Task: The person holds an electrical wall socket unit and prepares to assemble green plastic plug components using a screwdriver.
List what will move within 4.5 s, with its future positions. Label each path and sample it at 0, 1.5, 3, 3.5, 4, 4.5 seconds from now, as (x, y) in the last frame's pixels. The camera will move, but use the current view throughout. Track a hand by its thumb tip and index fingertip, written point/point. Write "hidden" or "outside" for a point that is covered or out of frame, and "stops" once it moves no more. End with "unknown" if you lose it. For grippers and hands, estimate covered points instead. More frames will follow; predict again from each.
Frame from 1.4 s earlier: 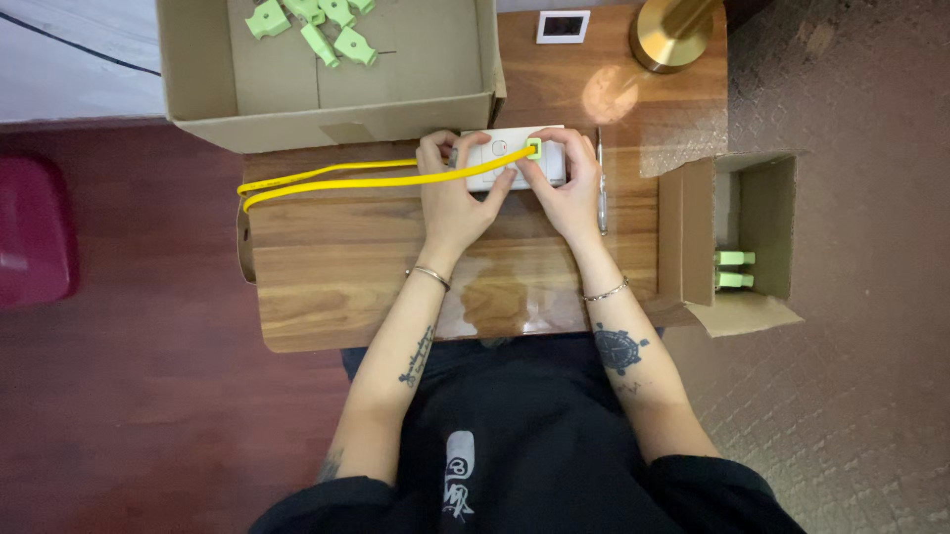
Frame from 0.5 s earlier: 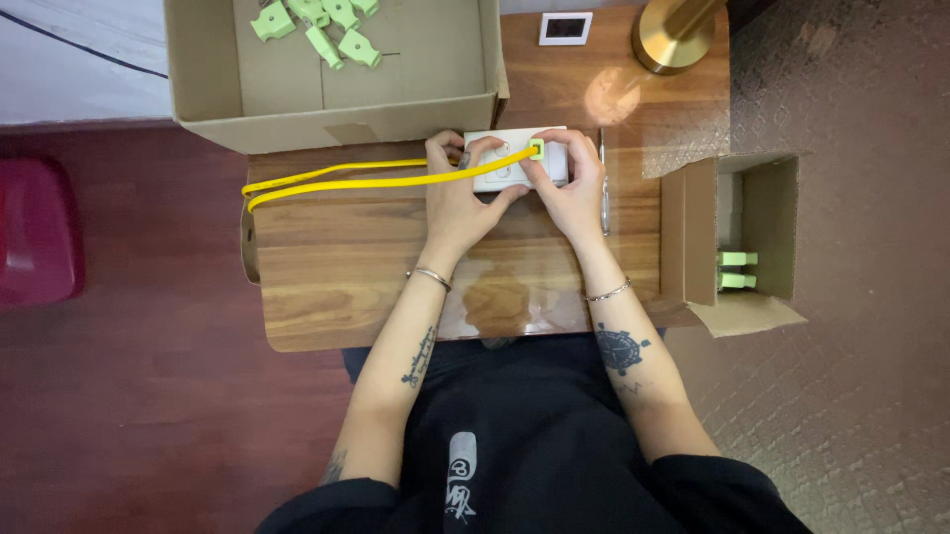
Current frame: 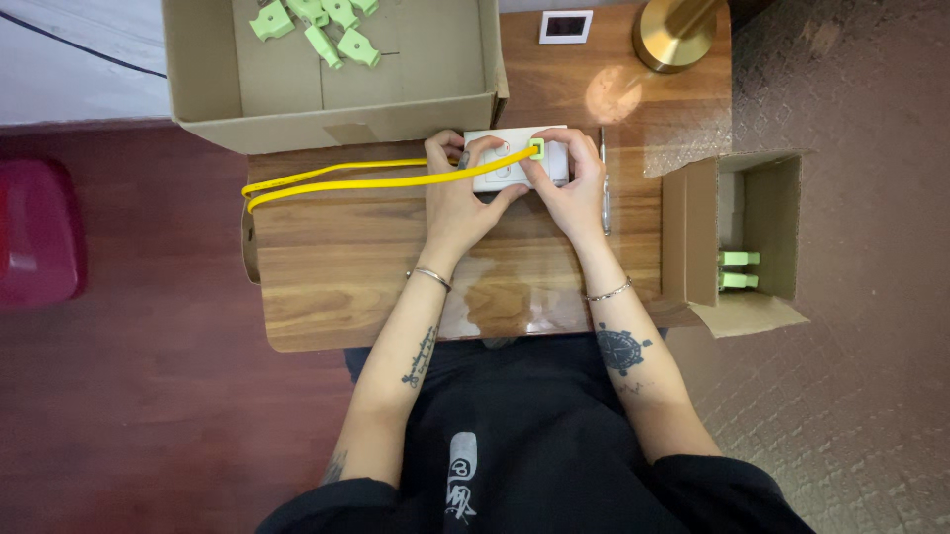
right hand: (524, 161)/(539, 140) (523, 160)/(539, 141) (523, 160)/(539, 140) (523, 160)/(539, 140) (523, 160)/(539, 140) (538, 218)/(525, 216)

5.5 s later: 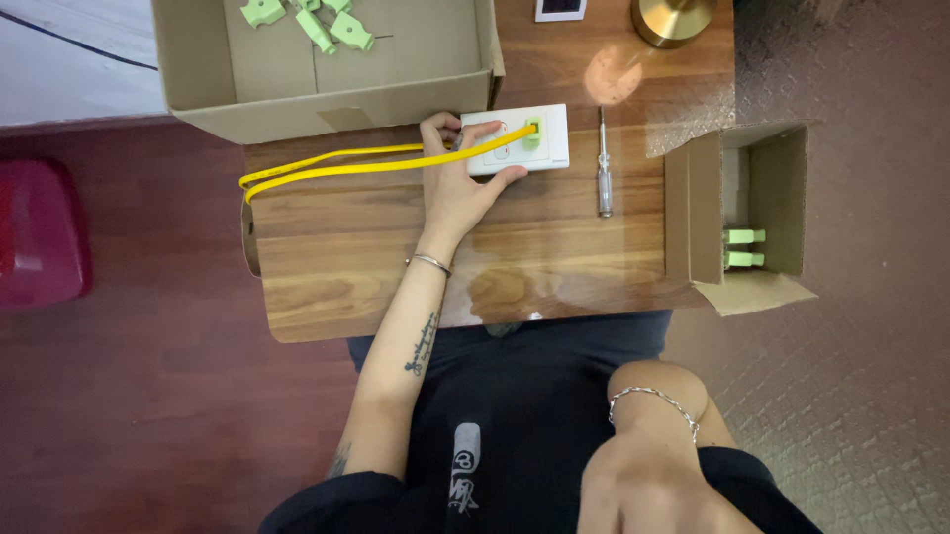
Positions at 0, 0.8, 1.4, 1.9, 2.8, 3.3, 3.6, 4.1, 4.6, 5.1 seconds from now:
right hand: (658, 398)/(612, 394) (572, 455)/(550, 442) (523, 143)/(531, 113) stops

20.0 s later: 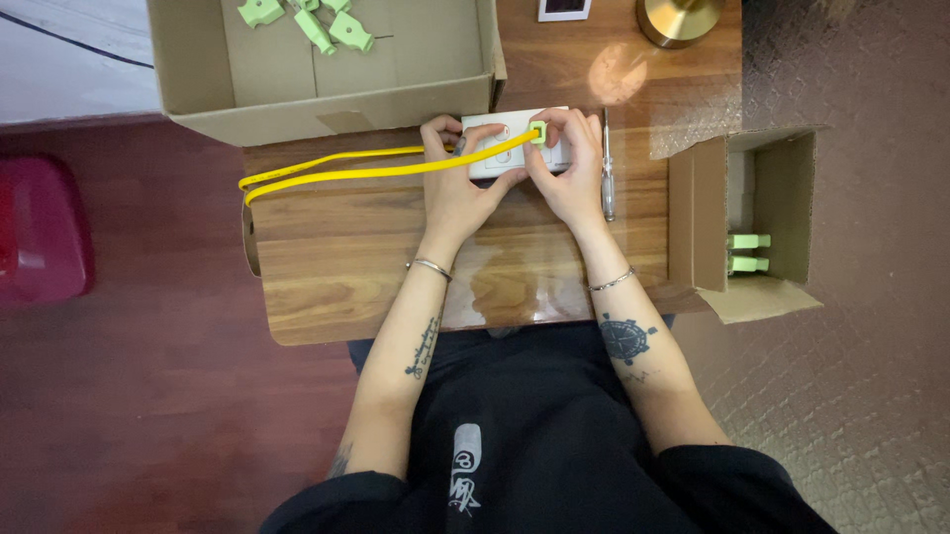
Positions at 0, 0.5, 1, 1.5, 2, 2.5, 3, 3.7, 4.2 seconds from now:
left hand: (528, 174)/(499, 129) (528, 174)/(499, 131) (529, 172)/(499, 128) (526, 174)/(502, 132) (526, 172)/(505, 127) (504, 147)/(486, 120) (507, 148)/(483, 123) (518, 161)/(493, 127) (522, 176)/(503, 129)

